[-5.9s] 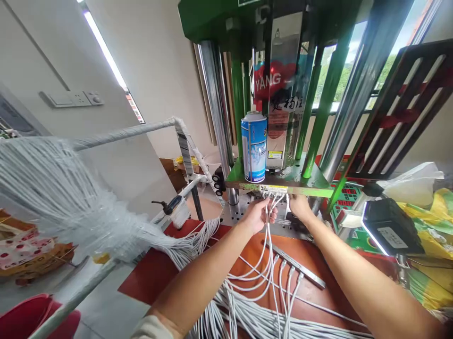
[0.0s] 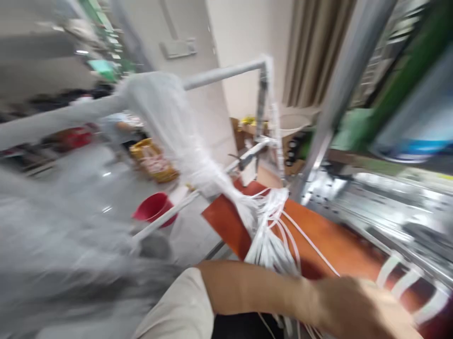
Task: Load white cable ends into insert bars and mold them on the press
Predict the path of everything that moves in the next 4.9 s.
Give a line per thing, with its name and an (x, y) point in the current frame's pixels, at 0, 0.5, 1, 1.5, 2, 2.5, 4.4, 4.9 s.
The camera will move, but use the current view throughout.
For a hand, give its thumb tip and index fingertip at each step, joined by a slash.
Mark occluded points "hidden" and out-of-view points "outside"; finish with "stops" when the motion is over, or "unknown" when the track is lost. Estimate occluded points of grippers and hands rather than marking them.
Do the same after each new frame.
bunch of four white cables: hidden (389, 245) (397, 233) (386, 237) (387, 249) (387, 259) hidden hidden

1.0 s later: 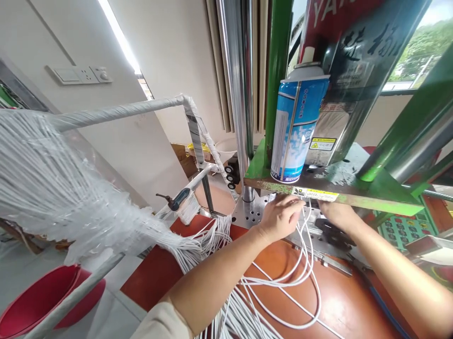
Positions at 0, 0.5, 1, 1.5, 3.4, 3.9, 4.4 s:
bunch of four white cables: (304, 235) (302, 240) (303, 252) (305, 261) hidden hidden (301, 246)
left hand: (298, 208)/(305, 205) (286, 213)/(288, 195) (285, 202)/(285, 198) (302, 222)/(305, 200) unknown
right hand: (317, 187)/(319, 187) (311, 211)/(309, 201) (297, 210)/(295, 198) (303, 218)/(297, 201) unknown

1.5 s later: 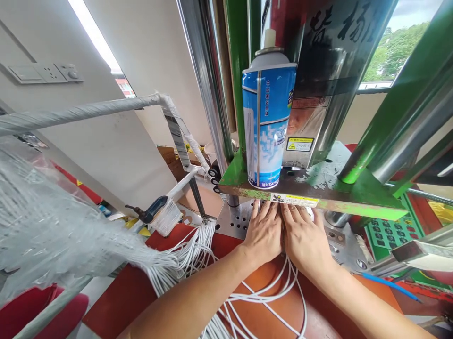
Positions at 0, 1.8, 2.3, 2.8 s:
bunch of four white cables: (289, 271) hidden hidden (285, 254)

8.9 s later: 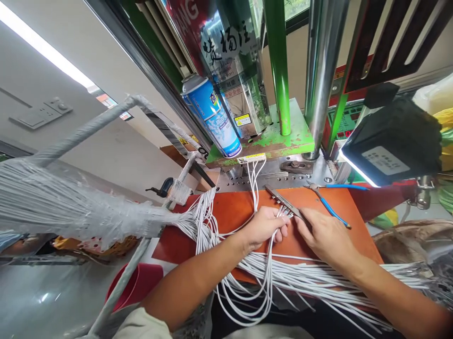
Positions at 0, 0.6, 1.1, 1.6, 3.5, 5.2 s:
bunch of four white cables: (254, 184) (254, 184) (254, 184) (254, 184) (248, 179) (247, 235)
bunch of four white cables: (273, 234) (269, 235) (269, 234) (266, 235) (278, 245) (278, 245)
metal insert bar: (287, 204) (285, 205) (284, 205) (285, 205) (277, 220) (277, 220)
left hand: (293, 220)/(290, 225) (284, 209)/(285, 217) (282, 211)/(282, 221) (271, 205)/(270, 212) (258, 155)/(258, 160) (247, 230)/(250, 242)

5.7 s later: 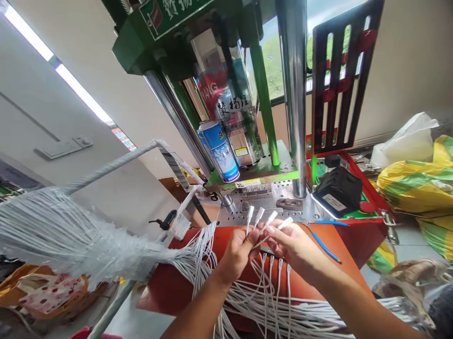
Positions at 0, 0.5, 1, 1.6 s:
bunch of four white cables: (258, 237) (256, 226) (256, 229) (255, 230)
left hand: (258, 229)/(262, 244) (256, 225)/(256, 241) (252, 223)/(257, 237) (252, 222)/(257, 238)
right hand: (269, 229)/(264, 233) (261, 220)/(266, 230) stops

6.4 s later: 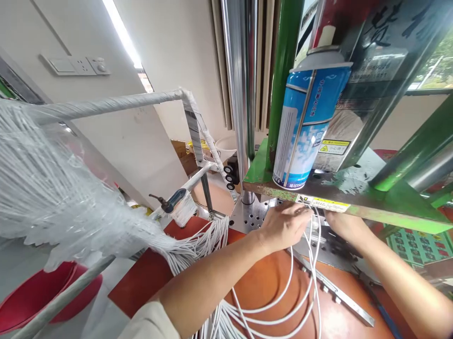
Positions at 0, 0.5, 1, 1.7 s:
bunch of four white cables: (306, 250) (305, 256) (303, 255) (304, 275)
left hand: (308, 218)/(309, 217) (285, 217)/(289, 209) (292, 207)/(288, 210) (304, 227)/(308, 207)
right hand: (324, 195)/(323, 194) (315, 217)/(313, 209) (308, 212)/(305, 208) (307, 225)/(300, 210)

